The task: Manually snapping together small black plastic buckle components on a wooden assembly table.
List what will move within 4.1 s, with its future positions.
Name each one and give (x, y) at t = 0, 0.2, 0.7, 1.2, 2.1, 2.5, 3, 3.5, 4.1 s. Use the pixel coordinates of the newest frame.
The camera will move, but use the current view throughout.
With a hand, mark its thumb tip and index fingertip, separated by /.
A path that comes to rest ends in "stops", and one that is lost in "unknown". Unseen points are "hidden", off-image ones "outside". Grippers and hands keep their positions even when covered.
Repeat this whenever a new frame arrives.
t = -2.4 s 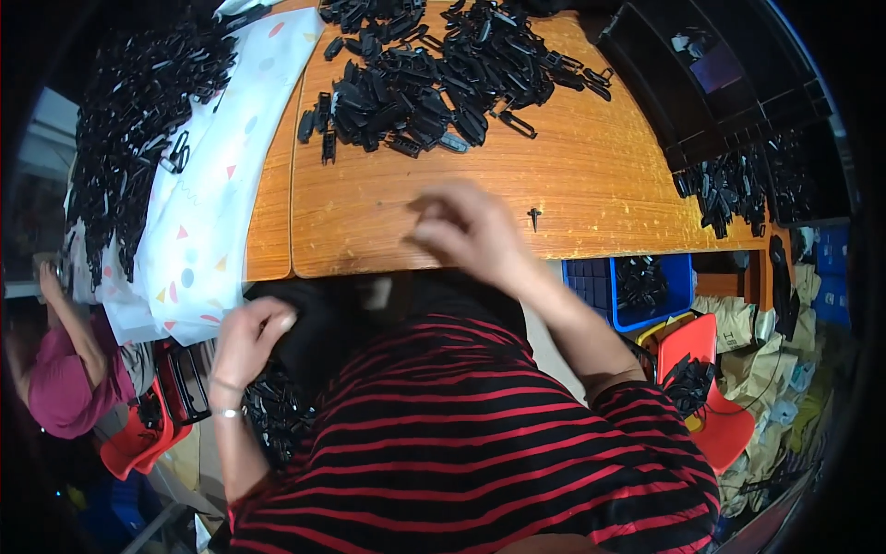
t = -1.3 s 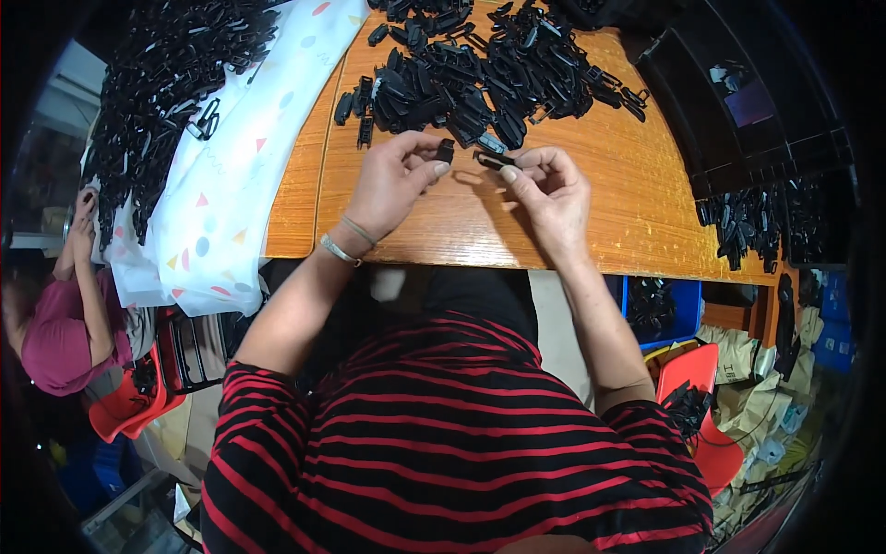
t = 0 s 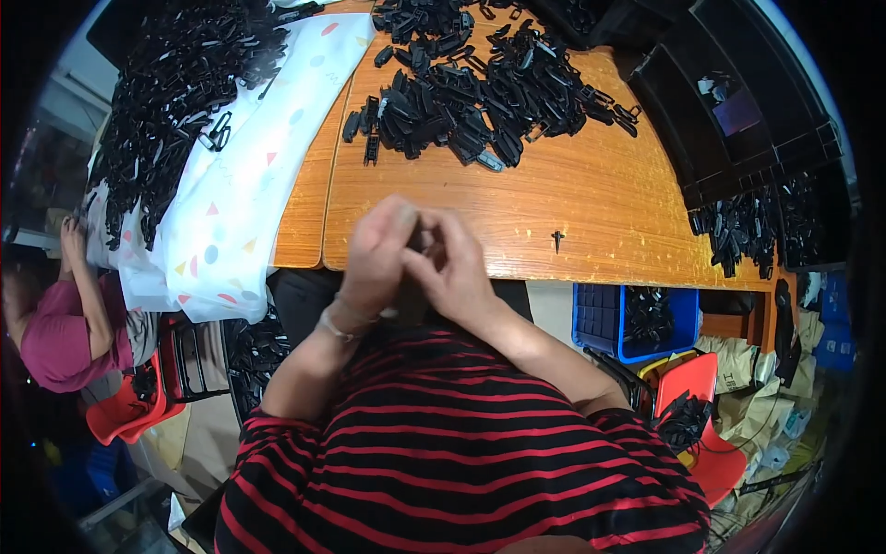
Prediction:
glossy black buckle body: (490, 161) (490, 161) (490, 161) (497, 183) (498, 215) (512, 211) (495, 191) (484, 196) (368, 270)
black plastic buckle loop: hidden hidden hidden (507, 169) (520, 176) (535, 193) (509, 189) (492, 201) hidden
left hand: (420, 209)/(429, 227) (303, 307)/(300, 310) (477, 182)/(484, 165) (482, 186)/(472, 182) (499, 198)/(489, 183) (505, 218)/(498, 203) (488, 196)/(490, 180) (484, 206)/(491, 189) (370, 248)/(375, 267)
right hand: (412, 248)/(427, 209) (426, 240)/(427, 218) (510, 148)/(517, 139) (515, 181)/(525, 174) (521, 181)/(518, 177) (535, 199)/(535, 198) (511, 203)/(517, 188) (494, 218)/(501, 196) (412, 266)/(417, 231)

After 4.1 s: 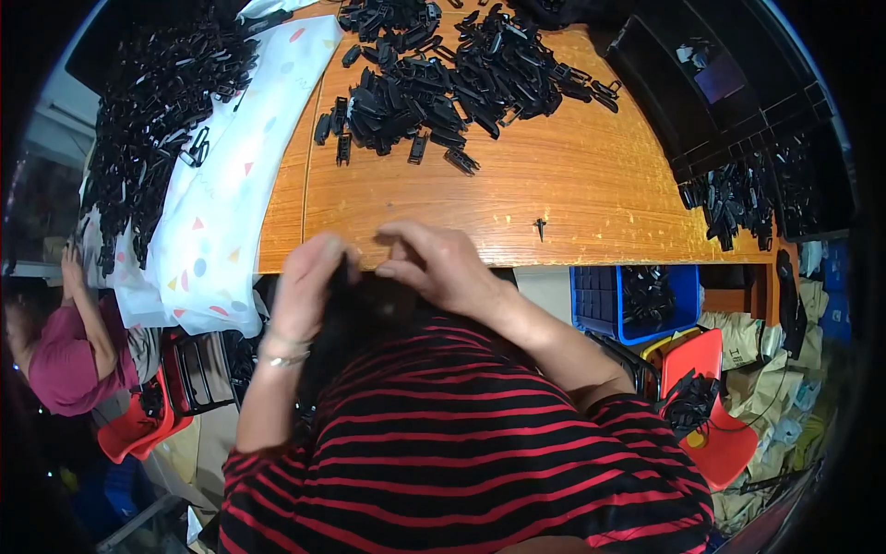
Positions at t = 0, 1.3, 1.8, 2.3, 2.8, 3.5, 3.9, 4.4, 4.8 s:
black plastic buckle body: (461, 162) (456, 162) (465, 156) (457, 158) (423, 214) hidden hidden hidden hidden
black plastic buckle loop: hidden (484, 143) (502, 153) (475, 167) (440, 217) hidden hidden hidden hidden
black plastic buckle loop: hidden hidden (461, 176) (461, 176) (461, 176) (464, 168) (465, 164) (458, 167) (430, 178)
black plastic buckle body: hidden (391, 155) (391, 155) (391, 155) (391, 155) (391, 155) (404, 152) (421, 170) (416, 171)
left hand: (343, 251)/(351, 269) (460, 176)/(453, 156) (465, 165)/(463, 147) (455, 171)/(455, 152) (430, 216)/(440, 201) (302, 273)/(295, 261) (405, 161)/(397, 146) (417, 175)/(418, 157) (416, 184)/(419, 163)
right hand: (388, 265)/(390, 229) (507, 157)/(510, 143) (505, 165)/(508, 147) (475, 178)/(481, 161) (434, 230)/(449, 199) (439, 192)/(450, 169) (458, 178)/(458, 155) (464, 184)/(469, 164) (437, 190)/(442, 172)

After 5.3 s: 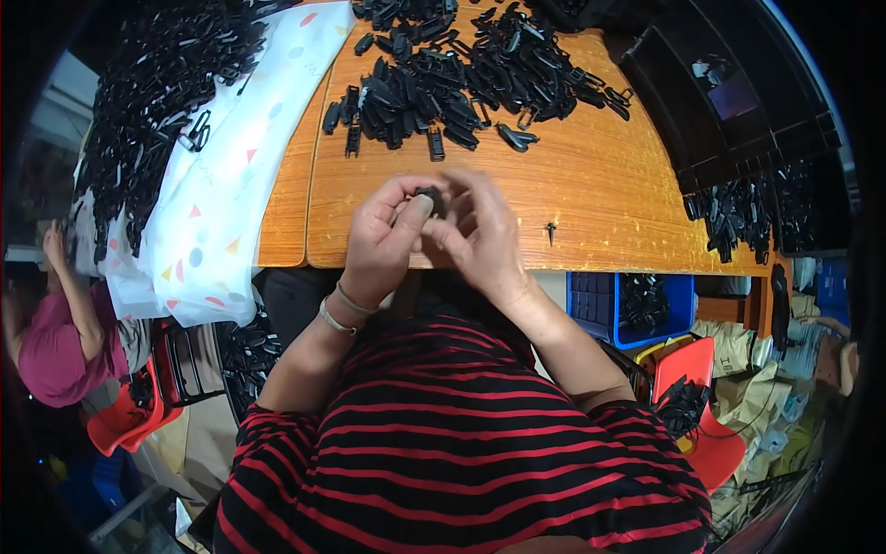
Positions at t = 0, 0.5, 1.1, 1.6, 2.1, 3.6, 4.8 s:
black plastic buckle body: (436, 144) (436, 144) (438, 152) (447, 167) (434, 171) (465, 159) (458, 154)
black plastic buckle loop: hidden hidden (515, 124) (509, 131) (515, 127) (502, 141) (473, 155)
left hand: (431, 203)/(442, 194) (291, 277)/(289, 280) (428, 151)/(438, 140) (441, 175)/(438, 159) (451, 185)/(430, 166) (490, 164)/(486, 151) (456, 162)/(466, 144)
right hand: (430, 219)/(447, 177) (422, 218)/(426, 195) (518, 130)/(524, 116) (524, 134)/(525, 123) (531, 135)/(525, 120) (501, 154)/(500, 146) (463, 169)/(468, 157)

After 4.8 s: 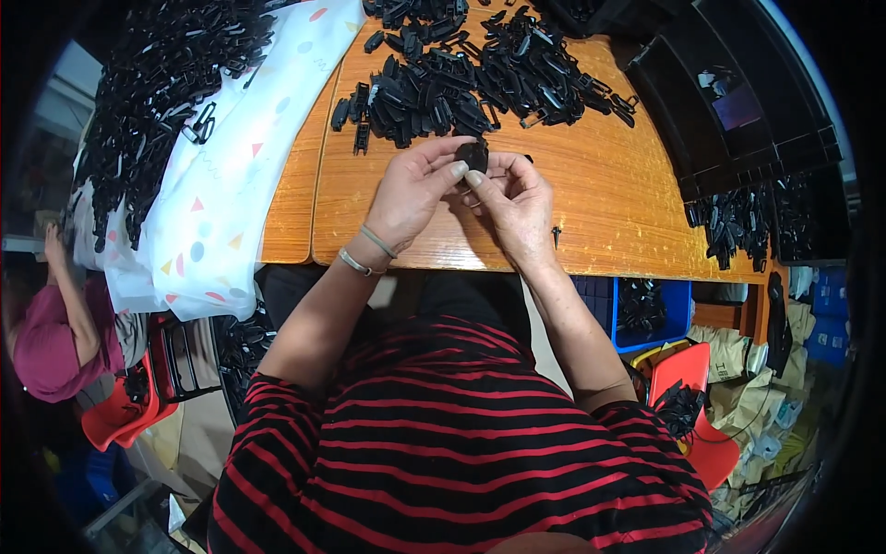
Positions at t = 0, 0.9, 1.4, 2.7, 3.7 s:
black plastic buckle body: (468, 155) (463, 167) (441, 193) hidden hidden
black plastic buckle loop: (480, 157) (477, 176) (447, 201) hidden hidden
black plastic buckle loop: (527, 158) (527, 158) (527, 158) (519, 170) (487, 169)
black plastic buckle body: hidden (469, 140) (469, 140) hidden (466, 163)
left hand: (464, 163)/(473, 146) (458, 176)/(463, 159) (430, 176)/(449, 185) (478, 128)/(457, 124) (463, 170)/(464, 155)
right hand: (471, 171)/(475, 158) (473, 191)/(480, 171) (427, 219)/(444, 174) (516, 172)/(518, 164) (487, 177)/(492, 165)

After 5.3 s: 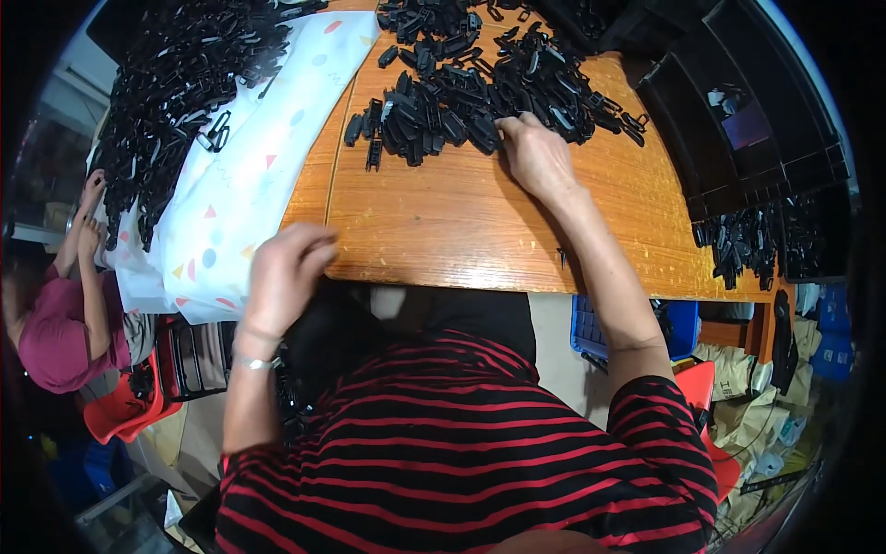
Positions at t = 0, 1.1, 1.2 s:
left hand: (328, 250)/(326, 237) (478, 169)/(472, 156) (478, 167)/(472, 155)
right hand: (505, 136)/(502, 126) (513, 197)/(521, 174) (512, 193)/(520, 172)

